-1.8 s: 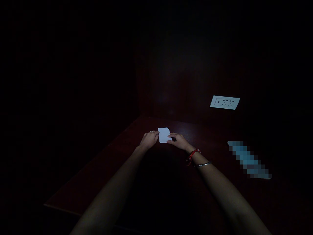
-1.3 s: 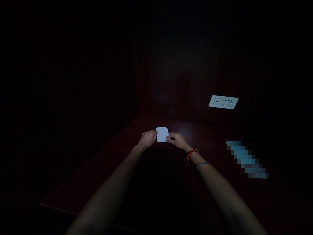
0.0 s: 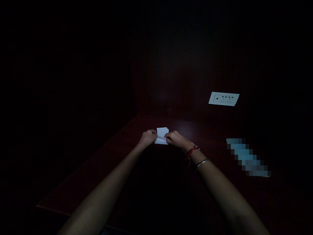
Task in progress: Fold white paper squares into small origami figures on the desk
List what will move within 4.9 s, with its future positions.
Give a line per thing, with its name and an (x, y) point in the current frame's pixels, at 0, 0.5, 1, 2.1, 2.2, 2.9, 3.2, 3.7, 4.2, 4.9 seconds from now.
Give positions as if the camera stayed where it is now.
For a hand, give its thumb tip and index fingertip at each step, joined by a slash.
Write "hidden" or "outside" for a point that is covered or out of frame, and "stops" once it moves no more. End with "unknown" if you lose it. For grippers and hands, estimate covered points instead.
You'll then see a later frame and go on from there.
white paper sheet: (162, 135) (174, 137) (174, 134) (191, 136) (192, 144) (198, 159) (200, 155) (206, 164) (207, 169) (207, 170)
left hand: (157, 134)/(157, 133) (173, 139)/(173, 138) (173, 143)/(175, 133) (178, 142)/(178, 130) (182, 145)/(183, 138) (187, 151)/(192, 146) (186, 151)/(191, 145) (189, 161)/(196, 158) stops
right hand: (167, 140)/(165, 141) (180, 145)/(177, 143) (180, 138)/(178, 140) (203, 137)/(206, 139) (205, 145)/(207, 146) (211, 158)/(206, 153) (212, 158)/(207, 156) (209, 162)/(205, 149) (209, 161)/(200, 157) (210, 164)/(199, 161)

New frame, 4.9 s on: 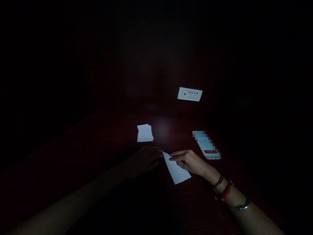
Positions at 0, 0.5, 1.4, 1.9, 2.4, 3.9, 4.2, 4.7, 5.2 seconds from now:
left hand: (158, 163)/(164, 156) (158, 163)/(164, 156) (158, 162)/(162, 157) (158, 163)/(164, 156) (156, 163)/(164, 157) (159, 160)/(163, 157) (161, 160)/(164, 158) (162, 155)/(164, 158) (163, 156)/(164, 158)
right hand: (179, 161)/(168, 160) (178, 162)/(169, 161) (178, 163)/(169, 163) (178, 164)/(170, 163) (179, 163)/(170, 164) (182, 154)/(177, 152) (173, 160)/(172, 158) stops

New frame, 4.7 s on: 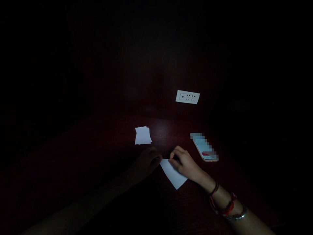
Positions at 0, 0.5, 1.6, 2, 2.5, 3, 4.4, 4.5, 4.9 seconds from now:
white paper sheet: (174, 172) (175, 175) (174, 173) (178, 164) (177, 173) (167, 163) (165, 167) (164, 168) (163, 169)
left hand: (160, 159)/(162, 161) (161, 160)/(162, 162) (160, 160)/(162, 162) (150, 151)/(153, 154) (160, 170)/(169, 165) (159, 170)/(162, 171) (160, 175)/(163, 164) (159, 171)/(163, 164) (159, 170)/(163, 165)
right hand: (171, 160)/(170, 160) (172, 162)/(170, 163) (174, 161)/(171, 163) (180, 155)/(178, 157) (173, 161)/(170, 156) (177, 163)/(176, 148) (176, 161)/(169, 160) (174, 165)/(166, 164) (173, 173)/(165, 169)

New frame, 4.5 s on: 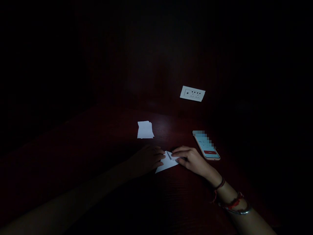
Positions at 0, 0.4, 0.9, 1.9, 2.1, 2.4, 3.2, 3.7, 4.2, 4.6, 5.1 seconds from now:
left hand: (162, 164)/(166, 157) (162, 163)/(166, 158) (162, 163)/(166, 153) (161, 159)/(167, 153) (161, 159)/(167, 154) (161, 159)/(167, 154) (158, 160)/(168, 156) (159, 159)/(168, 156) (159, 162)/(169, 157) (163, 156)/(167, 152) (165, 155)/(167, 156)
right hand: (178, 159)/(170, 157) (177, 167)/(169, 162) (176, 166)/(169, 162) (175, 164)/(168, 161) (174, 164)/(168, 161) (174, 164)/(168, 161) (176, 162)/(167, 157) (183, 164)/(177, 165) (178, 155)/(176, 153) (176, 157)/(174, 158) (176, 153)/(175, 155)

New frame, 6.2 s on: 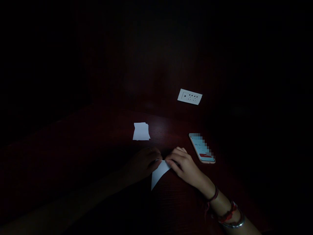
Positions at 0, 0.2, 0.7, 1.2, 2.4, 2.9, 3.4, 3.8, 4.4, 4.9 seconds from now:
white paper sheet: (159, 170) (159, 171) (160, 170) (163, 165) (156, 164) (166, 159) (166, 169) (164, 159) (163, 162) (161, 164)
left hand: (160, 161)/(162, 162) (160, 161)/(162, 163) (159, 161)/(162, 163) (155, 153)/(157, 155) (155, 152)/(154, 156) (152, 154)/(152, 157) (150, 148)/(152, 151) (154, 169)/(163, 165) (152, 166)/(162, 163) (153, 164)/(163, 161)
right hand: (169, 161)/(165, 163) (168, 162)/(165, 163) (169, 162)/(167, 165) (172, 159)/(171, 162) (173, 157)/(171, 155) (172, 160)/(171, 155) (169, 160)/(170, 161) (170, 160)/(170, 148) (171, 157)/(169, 149) (169, 163)/(165, 165)

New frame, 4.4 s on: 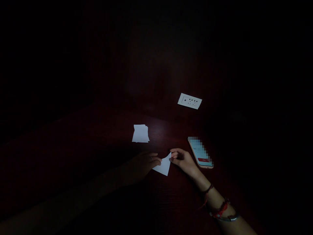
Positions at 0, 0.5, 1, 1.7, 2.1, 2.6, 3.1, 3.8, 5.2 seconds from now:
white paper sheet: (164, 165) (162, 167) (161, 167) (161, 168) (162, 169) (161, 170) stops
right hand: (171, 160)/(170, 152) (170, 166)/(166, 168) (169, 171)/(162, 174) (171, 169)/(163, 172) (170, 167)/(164, 165) (170, 171)/(163, 172) stops

